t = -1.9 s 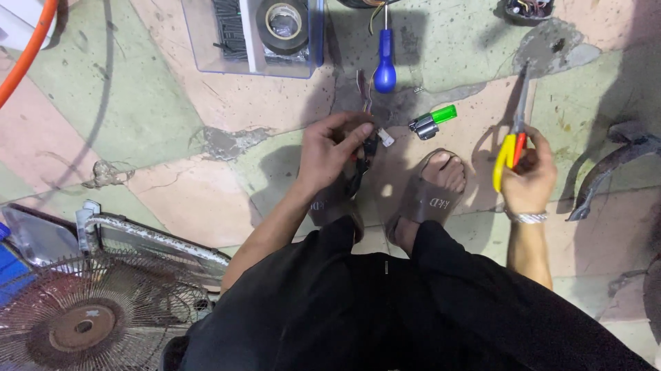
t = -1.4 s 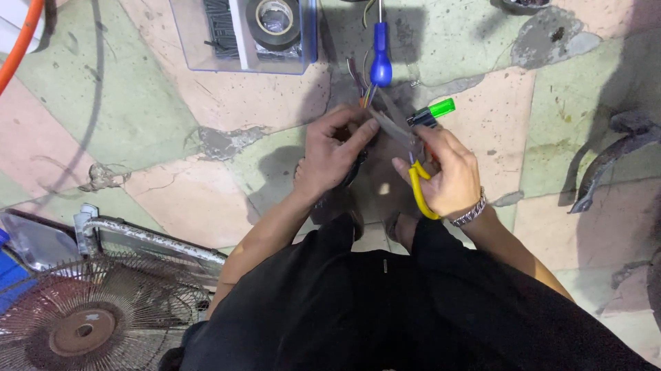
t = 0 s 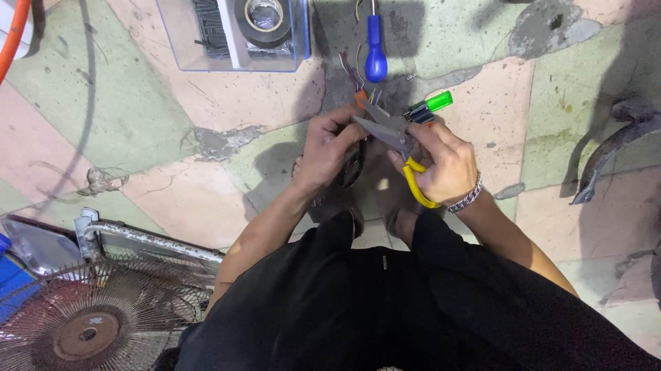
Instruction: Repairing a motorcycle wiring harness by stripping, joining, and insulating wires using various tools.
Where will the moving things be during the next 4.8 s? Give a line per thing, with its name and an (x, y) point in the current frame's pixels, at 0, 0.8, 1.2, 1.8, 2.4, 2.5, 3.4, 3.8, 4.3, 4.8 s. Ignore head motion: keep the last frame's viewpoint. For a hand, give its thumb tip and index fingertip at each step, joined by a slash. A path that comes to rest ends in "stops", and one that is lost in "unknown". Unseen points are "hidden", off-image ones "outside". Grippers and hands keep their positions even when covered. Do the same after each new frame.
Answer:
scissors with yellow and orange handles: (407, 151) (404, 152) (407, 152) (406, 153) (401, 155) (404, 159) (397, 161) (424, 121) (406, 93) (416, 78)
black handlebar switch with red button and cable: (354, 157) (356, 159) (353, 160) (353, 159) (357, 158) (356, 158) (362, 153) (360, 133) stops
left hand: (366, 126)/(373, 130) (369, 127)/(371, 134) (365, 125)/(370, 134) (364, 130)/(366, 138) (368, 133)/(370, 137) (364, 129)/(368, 135) (356, 123)/(363, 137) (342, 121)/(339, 121) (363, 80)/(349, 74) (363, 72)/(355, 69)
right hand: (390, 154)/(407, 129) (393, 162)/(402, 137) (393, 158)/(404, 136) (397, 161)/(403, 137) (388, 174)/(394, 167) (388, 177)/(395, 156) (381, 170)/(383, 156) (411, 144)/(413, 107) (381, 109)/(393, 80) (393, 103)/(398, 74)

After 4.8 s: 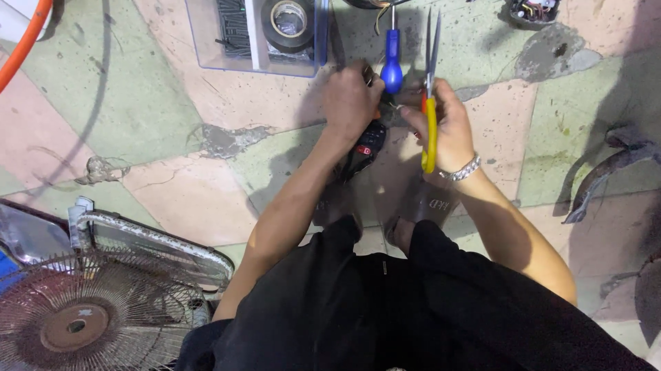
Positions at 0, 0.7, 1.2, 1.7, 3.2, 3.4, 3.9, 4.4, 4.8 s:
scissors with yellow and orange handles: (430, 93) (372, 45) (381, 41) (396, 47) (416, 158) (416, 159) (419, 163) (421, 161) (414, 173)
orange connector with short wires: (376, 113) (370, 114) (373, 111) hidden hidden hidden hidden (381, 175) (386, 193)
left hand: (375, 82)/(367, 78) (358, 95)/(334, 64) (375, 77)/(363, 48) (386, 78)/(373, 60) (383, 131)/(378, 135) (381, 132)/(378, 138) (383, 146)/(382, 147) (381, 146)/(390, 148) (382, 153)/(392, 151)
right hand: (405, 115)/(412, 87) (381, 65)/(379, 30) (387, 64)/(390, 23) (400, 66)/(404, 35) (399, 166)/(416, 141) (398, 166)/(414, 140) (404, 157)/(415, 141) (434, 148)/(413, 137) (407, 173)/(413, 156)

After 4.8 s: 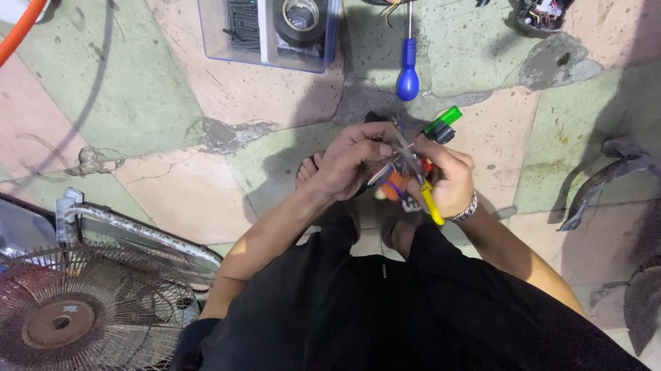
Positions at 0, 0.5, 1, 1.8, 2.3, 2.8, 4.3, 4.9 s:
scissors with yellow and orange handles: (417, 170) (496, 96) stops
black handlebar switch with red button and cable: (377, 129) (384, 128) (395, 130) (375, 137) (375, 136) (375, 131) (372, 129) (374, 126)
orange connector with short wires: (393, 187) hidden hidden hidden hidden hidden (392, 96) (391, 102)
left hand: (387, 148)/(397, 146) (402, 126)/(406, 123) (397, 126)/(399, 103) (368, 138)/(365, 136) (356, 147)/(362, 141) (363, 146)/(355, 141) (255, 53)/(249, 69) (348, 104)/(347, 94)
right hand: (408, 171)/(415, 154) (460, 124)/(486, 94) (413, 117)/(409, 111) (377, 144)/(383, 142) (377, 142)/(375, 139) (377, 148)/(379, 145) (385, 132)/(384, 121) (377, 135)/(379, 131)

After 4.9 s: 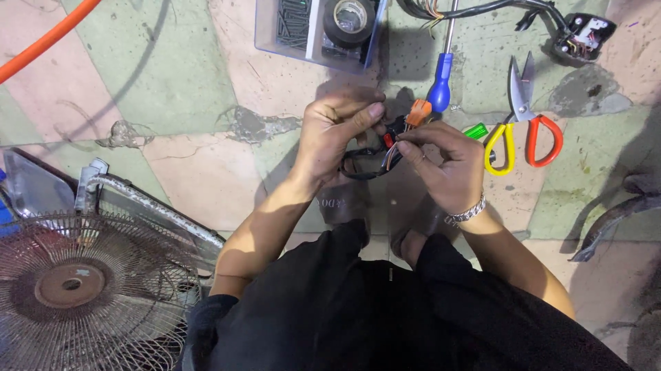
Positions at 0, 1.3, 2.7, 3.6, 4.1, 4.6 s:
orange connector with short wires: (418, 112) (413, 117) (436, 113) (434, 112) (434, 114) (442, 122)
left hand: (377, 109)/(376, 100) (395, 139)/(389, 127) (417, 140)/(412, 130) (416, 137)/(410, 130) (421, 140)/(420, 132) (419, 156)/(422, 131)
right hand: (400, 142)/(403, 138) (399, 143)/(415, 125) (423, 139)/(436, 115) (416, 144)/(426, 128) (429, 132)/(423, 134) (434, 146)/(432, 146)

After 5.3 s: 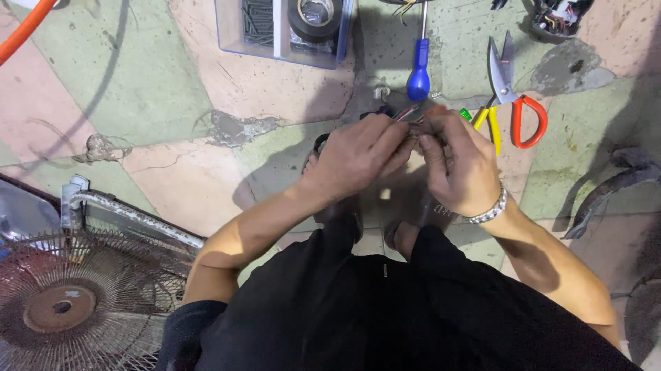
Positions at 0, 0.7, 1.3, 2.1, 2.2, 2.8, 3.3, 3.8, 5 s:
black handlebar switch with red button and cable: (384, 118) (383, 126) (384, 118) (388, 124) (387, 124) (400, 118) (407, 110) (411, 112) (408, 116)
orange connector with short wires: (435, 111) (440, 108) (440, 114) (457, 109) (458, 111) (448, 105) (440, 100) hidden (446, 100)
left hand: (412, 140)/(406, 130) (407, 141)/(410, 128) (404, 146)/(411, 135) (409, 128)/(409, 120) (406, 126)/(406, 122) (410, 121)/(404, 116) (400, 128)/(414, 115) (396, 135)/(405, 123) (398, 140)/(395, 128)
right hand: (425, 131)/(422, 134) (411, 139)/(416, 131) (413, 142)/(427, 134) (405, 131)/(409, 124) (405, 128)/(406, 124) (408, 134)/(410, 129) (411, 131)/(414, 127) (409, 139)/(413, 139) (410, 133)/(410, 131)

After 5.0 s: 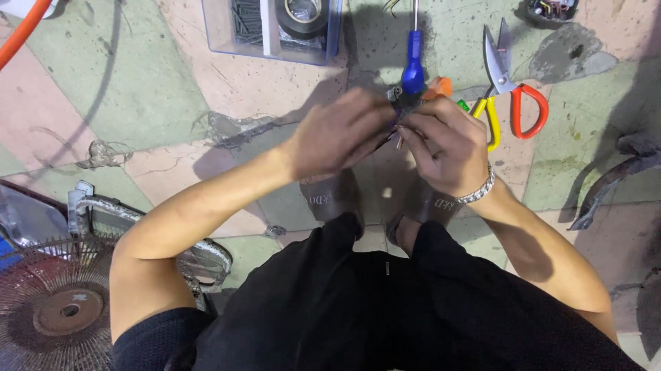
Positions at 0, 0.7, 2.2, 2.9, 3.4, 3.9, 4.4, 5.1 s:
black handlebar switch with red button and cable: (401, 107) (419, 103) (377, 122) (373, 112) (373, 110) (376, 109) (384, 96) (391, 97)
orange connector with short wires: (439, 89) hidden hidden (464, 122) (456, 122) (461, 113) (466, 35) (466, 35)
green lighter: (462, 106) (462, 106) (462, 106) (462, 106) (462, 106) (462, 106) (450, 117) (457, 106)
left hand: (391, 131)/(387, 120) (401, 136)/(410, 121) (404, 142)/(407, 120) (420, 149)/(418, 139) (422, 150)/(423, 138) (420, 140)/(422, 123) (411, 82)/(410, 72) (413, 91)/(409, 82)
right hand: (404, 124)/(405, 122) (412, 137)/(420, 133) (435, 138)/(438, 135) (435, 147)/(440, 143) (446, 143)/(443, 142) (444, 129)/(445, 126) (457, 136)/(449, 116) (449, 81)/(435, 109)

